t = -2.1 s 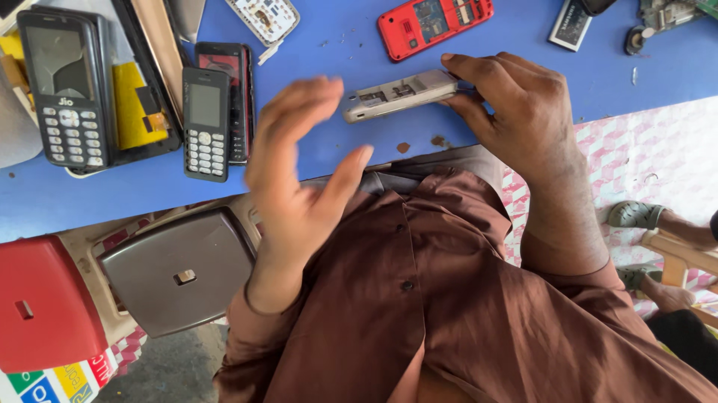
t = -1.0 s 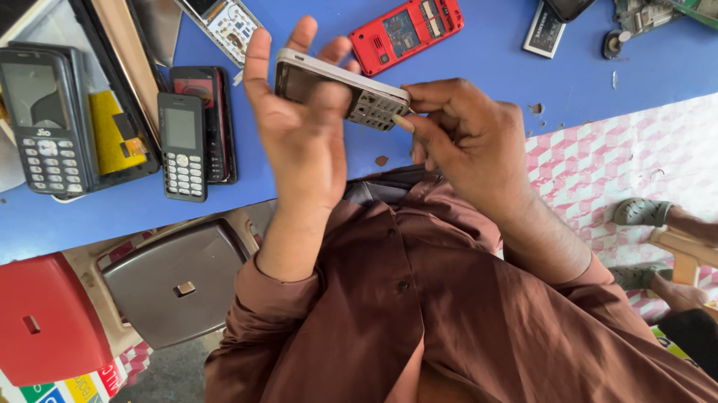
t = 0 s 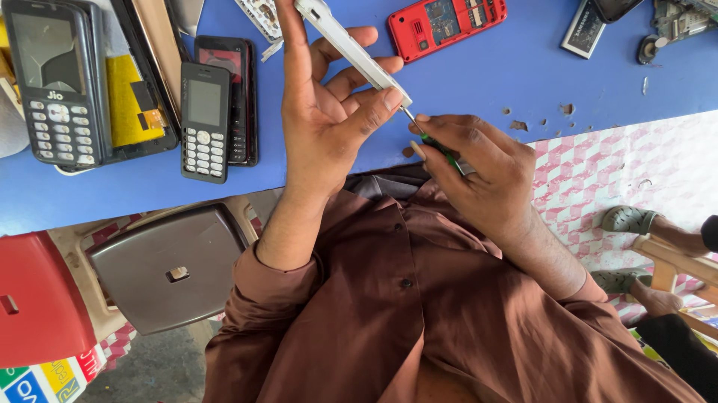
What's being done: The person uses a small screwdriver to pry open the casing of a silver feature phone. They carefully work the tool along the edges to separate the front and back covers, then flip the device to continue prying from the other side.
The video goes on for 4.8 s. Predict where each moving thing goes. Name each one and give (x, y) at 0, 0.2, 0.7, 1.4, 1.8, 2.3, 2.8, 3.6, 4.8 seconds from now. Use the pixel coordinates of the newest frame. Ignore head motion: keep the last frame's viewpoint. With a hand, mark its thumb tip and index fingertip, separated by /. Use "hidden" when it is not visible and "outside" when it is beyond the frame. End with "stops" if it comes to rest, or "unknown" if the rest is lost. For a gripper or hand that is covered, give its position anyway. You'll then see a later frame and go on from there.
silver feature phone: (353, 50) (354, 53) (361, 50) (373, 55) (373, 56) (376, 63) (374, 61) (373, 65) (368, 63)
small green and black screwdriver: (438, 146) (439, 149) (441, 141) (460, 144) (472, 134) (472, 147) (465, 160) (454, 165) (445, 162)
left hand: (396, 96)/(282, 5) (398, 100)/(286, 7) (409, 116)/(291, 3) (416, 118)/(305, 3) (412, 113)/(312, 10) (419, 119)/(320, 10) (421, 119)/(320, 13) (404, 118)/(319, 10) (401, 106)/(307, 1)
right hand: (418, 142)/(425, 118) (422, 143)/(426, 125) (423, 138)/(427, 123) (431, 132)/(433, 120) (450, 127)/(450, 118) (449, 137)/(448, 124) (436, 143)/(440, 132) (428, 148)/(427, 135) (422, 147)/(426, 136)

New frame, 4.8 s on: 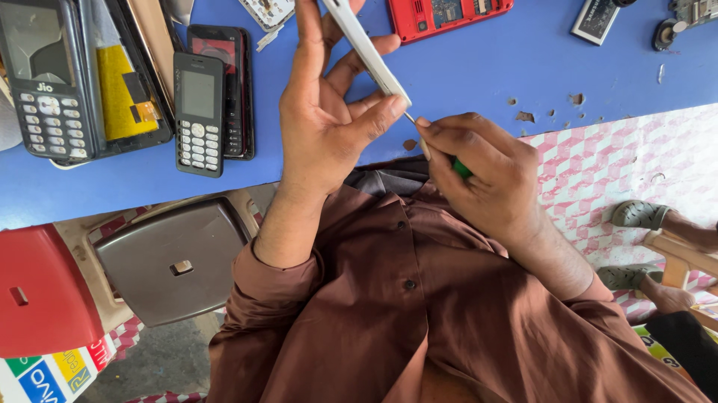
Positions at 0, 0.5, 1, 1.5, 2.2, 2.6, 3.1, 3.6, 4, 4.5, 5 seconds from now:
silver feature phone: (367, 50) (365, 48) (373, 48) (385, 56) (405, 63) (418, 69) (427, 71) (414, 69) stops
small green and black screwdriver: (449, 154) (456, 145) (457, 145) (451, 146) (461, 152) (466, 156) (475, 151) (475, 159) (458, 154) (464, 150) (467, 162)
left hand: (402, 95)/outside (401, 101)/outside (408, 108)/(310, 7) (418, 109)/(341, 26) (429, 108)/(382, 45) (434, 110)/(395, 50) (427, 107)/(417, 58) (430, 110)/(398, 44) stops
right hand: (424, 138)/(429, 127) (436, 144)/(431, 116) (423, 124)/(426, 118) (439, 148)/(433, 130) (444, 141)/(458, 149) (442, 142)/(461, 155) (452, 144)/(452, 132) (454, 147)/(454, 130) (447, 146)/(452, 146) (447, 145)/(444, 130) (442, 137)/(453, 145)

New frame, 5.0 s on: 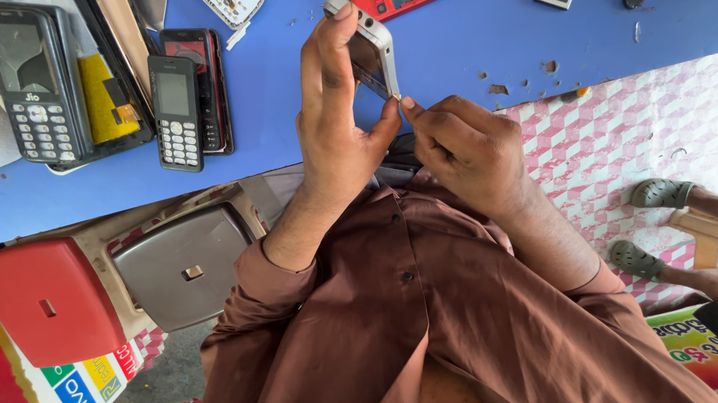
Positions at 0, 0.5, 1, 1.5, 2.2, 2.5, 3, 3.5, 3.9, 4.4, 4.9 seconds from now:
silver feature phone: (371, 54) (376, 52) (369, 54) (354, 46) (331, 41) (345, 44) (345, 41) (328, 68) (323, 85) (327, 71) (345, 64)
small green and black screwdriver: (438, 140) (444, 136) (445, 131) (445, 126) (441, 98) (432, 87) (435, 59) (408, 74) (406, 84) (415, 79) (432, 61)
left hand: (400, 92)/(344, 29) (403, 94)/(342, 26) (398, 93)/(332, 29) (393, 92)/(304, 8) (386, 96)/(270, 1) (380, 99)/outside (343, 68)/(279, 7) (323, 64)/(281, 5) (293, 52)/(298, 32) (325, 100)/(276, 10) (351, 100)/(290, 8)
right hand: (411, 118)/(421, 124) (409, 111)/(428, 124) (426, 118)/(419, 111) (416, 112)/(416, 102) (389, 117)/(412, 68) (386, 107)/(409, 72) (399, 85)/(401, 48) (388, 91)/(380, 60) (367, 126)/(371, 58) (369, 106)/(383, 54) (397, 71)/(406, 47)

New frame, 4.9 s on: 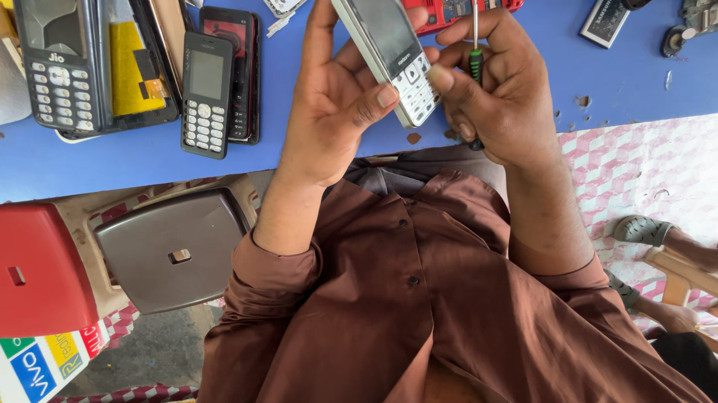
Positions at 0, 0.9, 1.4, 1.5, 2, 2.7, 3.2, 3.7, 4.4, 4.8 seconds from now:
silver feature phone: (389, 54) (374, 42) (382, 45) (382, 45) (389, 49) (385, 47) (382, 45) (345, 27) (339, 16) (340, 24)
small green and black screwdriver: (476, 65) (477, 90) (477, 96) (477, 98) (472, 115) (464, 116) (470, 114) (436, 103) (445, 110) (445, 107)
left hand: (396, 92)/outside (402, 79)/outside (408, 79)/outside (409, 80)/outside (412, 85)/outside (413, 90)/outside (417, 91)/outside (376, 71)/outside (378, 69)/outside (387, 74)/outside
right hand: (439, 70)/(451, 47) (429, 94)/(458, 69) (428, 109)/(457, 73) (429, 107)/(458, 76) (425, 108)/(458, 96) (428, 105)/(456, 99) (421, 106)/(458, 90) (416, 98)/(418, 61) (408, 109)/(415, 92) (424, 110)/(415, 93)

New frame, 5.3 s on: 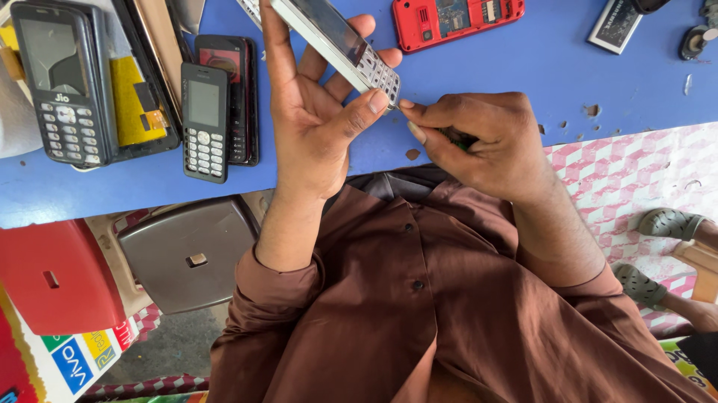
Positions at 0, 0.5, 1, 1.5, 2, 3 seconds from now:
left hand: (385, 100)/outside (390, 94)/outside (393, 85)/outside (393, 96)/(276, 6) (384, 93)/(270, 8) (364, 91)/(276, 9)

